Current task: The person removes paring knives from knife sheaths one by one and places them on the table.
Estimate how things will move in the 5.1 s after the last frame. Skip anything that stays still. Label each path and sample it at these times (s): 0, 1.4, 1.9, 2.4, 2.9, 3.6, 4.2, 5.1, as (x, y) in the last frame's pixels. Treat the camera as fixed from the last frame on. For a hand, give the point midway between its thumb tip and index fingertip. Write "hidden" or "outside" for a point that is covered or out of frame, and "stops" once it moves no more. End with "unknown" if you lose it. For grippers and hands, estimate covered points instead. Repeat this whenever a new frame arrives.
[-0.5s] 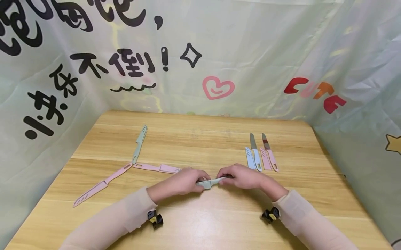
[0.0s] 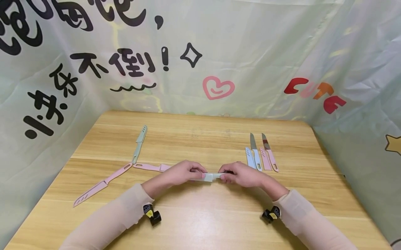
green-handled paring knife: (215, 176) (210, 166) (206, 165) (202, 164) (199, 163) stops
green knife sheath: (200, 178) (194, 159) (191, 158) (187, 157) (185, 156) stops
left hand: (209, 176) (193, 156) (191, 153) (189, 151) (188, 151) (185, 150) (188, 151) (188, 152)
right hand: (223, 180) (215, 171) (210, 169) (206, 168) (202, 166) stops

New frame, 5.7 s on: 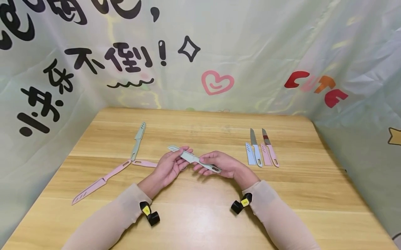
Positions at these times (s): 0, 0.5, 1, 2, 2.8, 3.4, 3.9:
right hand: (200, 162) (201, 163) (201, 163) (204, 164) (206, 164) stops

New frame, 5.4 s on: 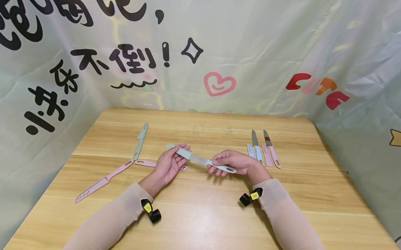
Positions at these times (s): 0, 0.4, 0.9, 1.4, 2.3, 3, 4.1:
green-handled paring knife: (211, 162) (212, 163) (213, 162) (214, 162) (216, 162) (218, 161) (218, 154)
right hand: (214, 166) (216, 167) (217, 166) (218, 166) (220, 165) (222, 163) (222, 158)

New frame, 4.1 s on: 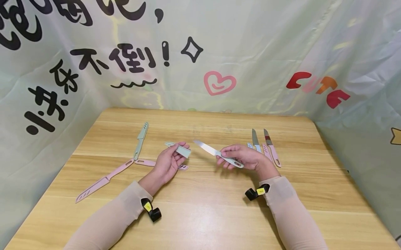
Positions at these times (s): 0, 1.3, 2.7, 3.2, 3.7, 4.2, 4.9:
green-handled paring knife: (219, 153) (223, 142) (230, 138) (233, 137) (236, 137) (239, 136) (243, 138)
green knife sheath: (179, 149) (185, 148) (199, 143) (207, 142) (214, 141) (221, 141) (229, 143)
left hand: (183, 144) (191, 144) (206, 141) (213, 140) (221, 139) (228, 139) (236, 142)
right hand: (223, 157) (227, 144) (232, 139) (234, 139) (238, 139) (242, 138) (245, 139)

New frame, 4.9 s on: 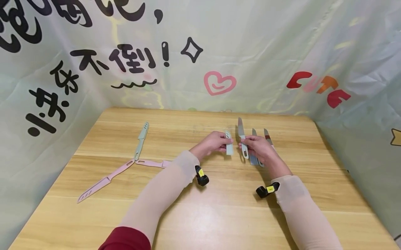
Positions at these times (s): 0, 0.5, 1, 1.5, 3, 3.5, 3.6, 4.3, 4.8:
green-handled paring knife: (243, 138) (244, 141) (243, 144) (245, 146) stops
green knife sheath: (229, 143) (233, 147) (236, 151) (239, 154) (241, 159) stops
left hand: (236, 143) (239, 146) (241, 150) (241, 151) (234, 147) (228, 144) (225, 144) (205, 145) (192, 150)
right hand: (245, 139) (246, 142) (246, 145) (247, 148) (251, 141) (245, 139) (243, 139) (228, 145) (215, 152)

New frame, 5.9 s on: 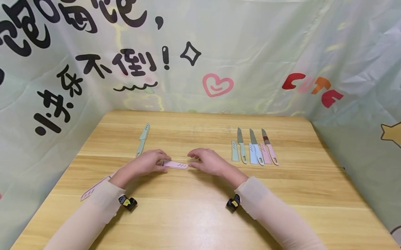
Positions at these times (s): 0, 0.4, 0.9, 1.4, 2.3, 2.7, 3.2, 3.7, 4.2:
pink paring knife with sheath: (164, 164) (167, 164) (166, 165) (170, 163) (178, 155) (181, 152) (186, 148) (190, 147) (191, 149)
left hand: (172, 166) (173, 166) (173, 167) (176, 166) (180, 150) (181, 146) (184, 143) stops

